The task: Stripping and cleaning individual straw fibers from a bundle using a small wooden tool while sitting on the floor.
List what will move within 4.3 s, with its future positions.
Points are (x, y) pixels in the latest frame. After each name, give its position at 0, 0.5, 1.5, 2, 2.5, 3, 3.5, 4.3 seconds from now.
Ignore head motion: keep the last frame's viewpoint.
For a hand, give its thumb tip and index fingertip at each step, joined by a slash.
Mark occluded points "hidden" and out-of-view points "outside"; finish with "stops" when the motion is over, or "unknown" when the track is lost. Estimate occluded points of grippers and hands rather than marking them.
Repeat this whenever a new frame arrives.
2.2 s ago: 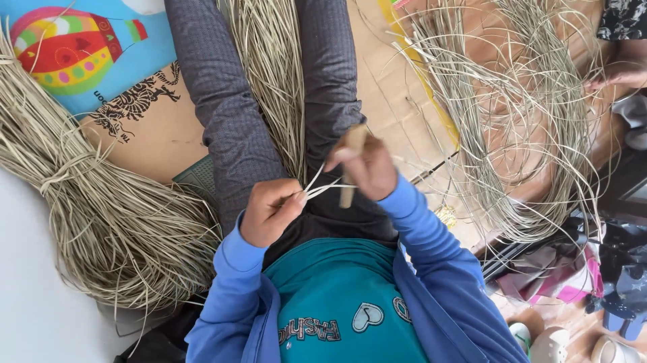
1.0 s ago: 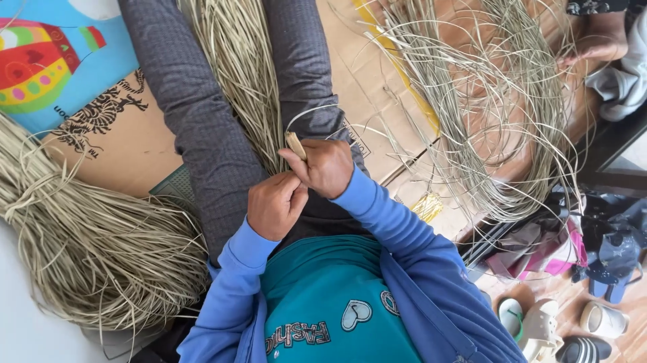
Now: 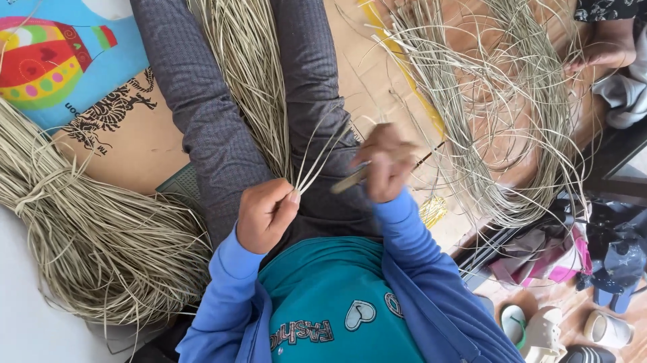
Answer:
small flat wooden scraper: (369, 171) (334, 169) (319, 166) (314, 165) (285, 158) (310, 165) (341, 174) (304, 191)
small bunch of straw strands: (316, 164) (312, 142) (279, 140) (293, 135) (300, 130) (285, 155) (304, 158) (317, 200)
left hand: (297, 190)/(288, 213) (311, 184)/(301, 205) (242, 196)/(256, 200) (272, 171)/(286, 169) (287, 176)/(285, 175) (268, 167)/(261, 170) (269, 175)/(268, 184) (302, 200)/(292, 206)
right hand: (380, 151)/(352, 158) (314, 169)/(311, 184) (392, 85)/(389, 91) (317, 168)/(304, 173) (295, 168)/(287, 184) (323, 167)/(330, 198) (356, 163)/(341, 199) (314, 186)/(325, 218)

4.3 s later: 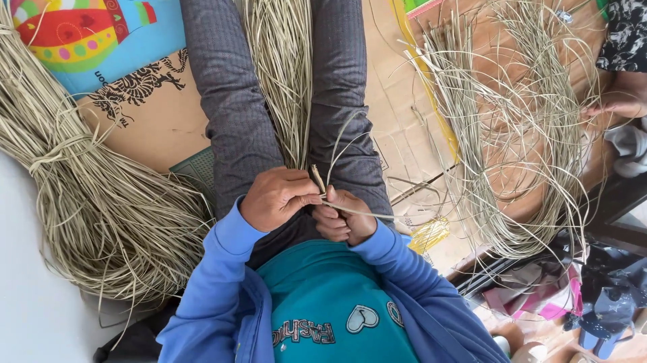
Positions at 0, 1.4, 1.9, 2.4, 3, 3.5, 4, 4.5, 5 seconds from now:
small flat wooden scraper: (322, 187) (329, 173) (330, 184) (400, 155) (319, 168) (350, 164) (379, 161) (329, 167) (332, 167)
small bunch of straw strands: (337, 197) (349, 181) (337, 200) (329, 176) (337, 180) (332, 171) (319, 145) (347, 177) (345, 179)
left hand: (325, 193)/(313, 199) (311, 176)/(314, 194) (303, 185)/(298, 194) (256, 178)/(259, 190) (299, 174)/(302, 191) (297, 174)/(302, 184) (279, 165)/(293, 164) (312, 188)/(316, 191) (311, 185)/(312, 192)
right hand: (333, 183)/(339, 216) (335, 176)/(321, 184) (343, 183)/(348, 212) (411, 148)/(393, 174) (319, 177)/(309, 182) (330, 183)/(331, 175) (388, 176)/(389, 170) (339, 178)/(332, 178) (342, 177)/(333, 178)

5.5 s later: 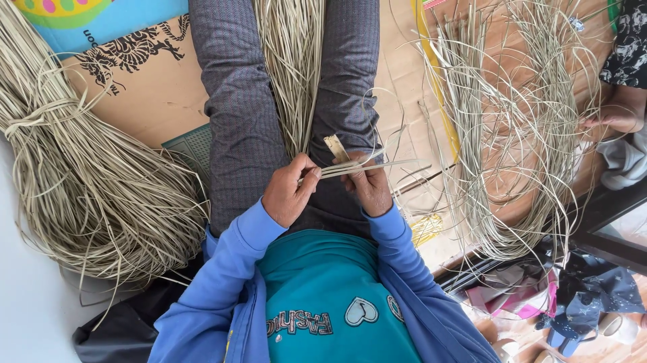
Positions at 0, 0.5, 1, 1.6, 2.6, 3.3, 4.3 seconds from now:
small flat wooden scraper: (340, 154) (332, 157) (346, 169) hidden (342, 172) (351, 165) (441, 182)
small bunch of straw strands: (354, 166) (356, 168) (343, 184) (354, 158) (335, 136) (355, 153) (317, 134)
left hand: (315, 168)/(316, 175) (321, 172)/(322, 174) (306, 167)/(302, 170) (310, 166)/(311, 178) (302, 161)/(301, 169) (323, 172)/(320, 179) (246, 131)/(244, 138)
right hand: (354, 162)/(339, 168) (336, 169)/(330, 177) (356, 173)/(360, 198) (366, 157)/(361, 158) (333, 181)/(329, 187) (342, 174)/(335, 184) (451, 186)/(436, 214)

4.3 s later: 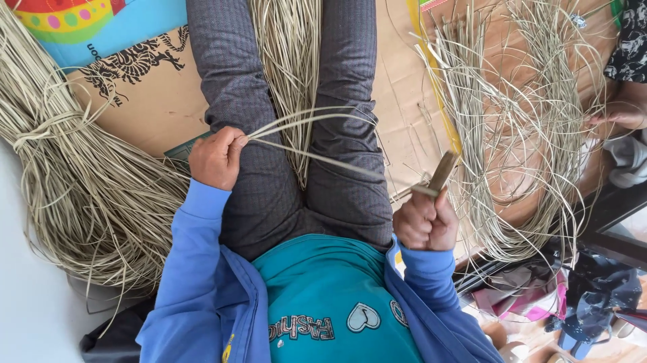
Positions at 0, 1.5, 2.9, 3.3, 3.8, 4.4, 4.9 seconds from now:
small flat wooden scraper: (438, 182) (411, 141) (348, 137) (471, 120) (359, 144) (376, 153) (327, 129)
small bunch of straw strands: (313, 136) (312, 122) (352, 148) (312, 121) (314, 94) (337, 139) (337, 128)
left hand: (244, 135)/(242, 142) (244, 140)/(242, 146) (335, 157)/(330, 154) (154, 143)/(157, 138) (269, 135)/(269, 141) (319, 159)/(313, 160) (320, 168)/(314, 172)
right hand: (448, 185)/(434, 213) (412, 155)/(395, 166) (351, 146)/(341, 160) (479, 125)/(474, 121) (357, 164)/(364, 161) (372, 145)/(343, 147) (320, 134)/(334, 150)

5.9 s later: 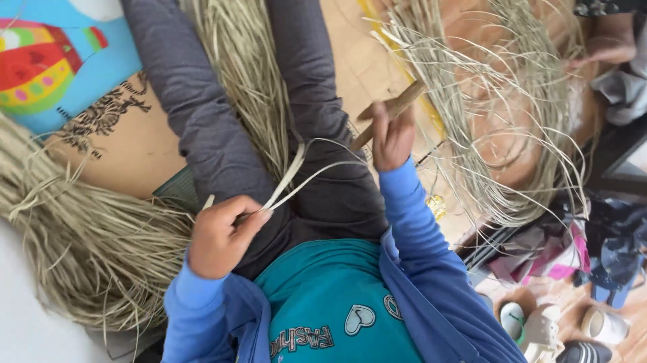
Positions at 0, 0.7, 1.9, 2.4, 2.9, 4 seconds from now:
small flat wooden scraper: (385, 116) (335, 105) (284, 159) (382, 84) (283, 172) (321, 149)
small bunch of straw strands: (293, 179) (302, 195) (283, 203) (278, 210) (269, 209) (254, 178)
left hand: (265, 212)/(259, 221) (277, 235)/(273, 251) (277, 219)/(273, 230) (196, 276)/(199, 276) (268, 209)/(261, 230) (222, 214)/(220, 226)
right hand: (377, 105)/(362, 119) (323, 113)/(340, 131) (268, 161)/(294, 167) (374, 83)/(382, 103) (265, 186)/(271, 179) (326, 160)/(328, 140)

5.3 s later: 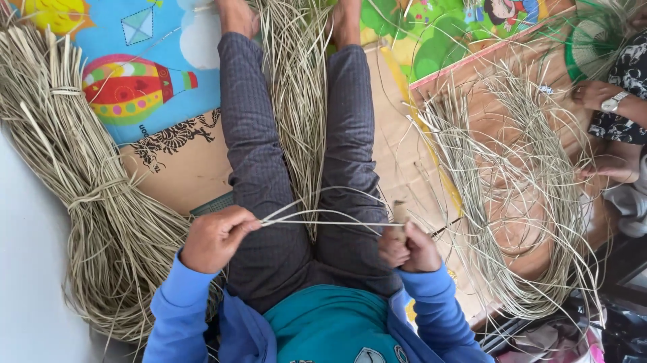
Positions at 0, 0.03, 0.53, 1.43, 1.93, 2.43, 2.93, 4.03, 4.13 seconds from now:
small flat wooden scraper: (399, 224) (406, 222) (331, 210) (350, 218) (423, 187) (308, 215) (411, 184) (370, 204) (397, 191)
small bunch of straw strands: (318, 217) (318, 216) (313, 190) (314, 214) (311, 184) (331, 209) (316, 169) (321, 205) (325, 199)
left hand: (259, 216)/(250, 233) (253, 214)/(246, 230) (284, 211)/(284, 221) (275, 214)/(269, 224) (256, 210)/(249, 220) (304, 219)/(298, 229) (253, 200)/(249, 211) (266, 212)/(259, 218) (258, 212)/(252, 218)
right hand: (412, 216)/(407, 250) (420, 214)/(414, 248) (339, 221)/(335, 230) (362, 210)/(363, 242) (435, 190)/(400, 209) (321, 219)/(318, 246) (407, 194)/(389, 217) (382, 200)/(380, 228) (407, 184)/(400, 216)

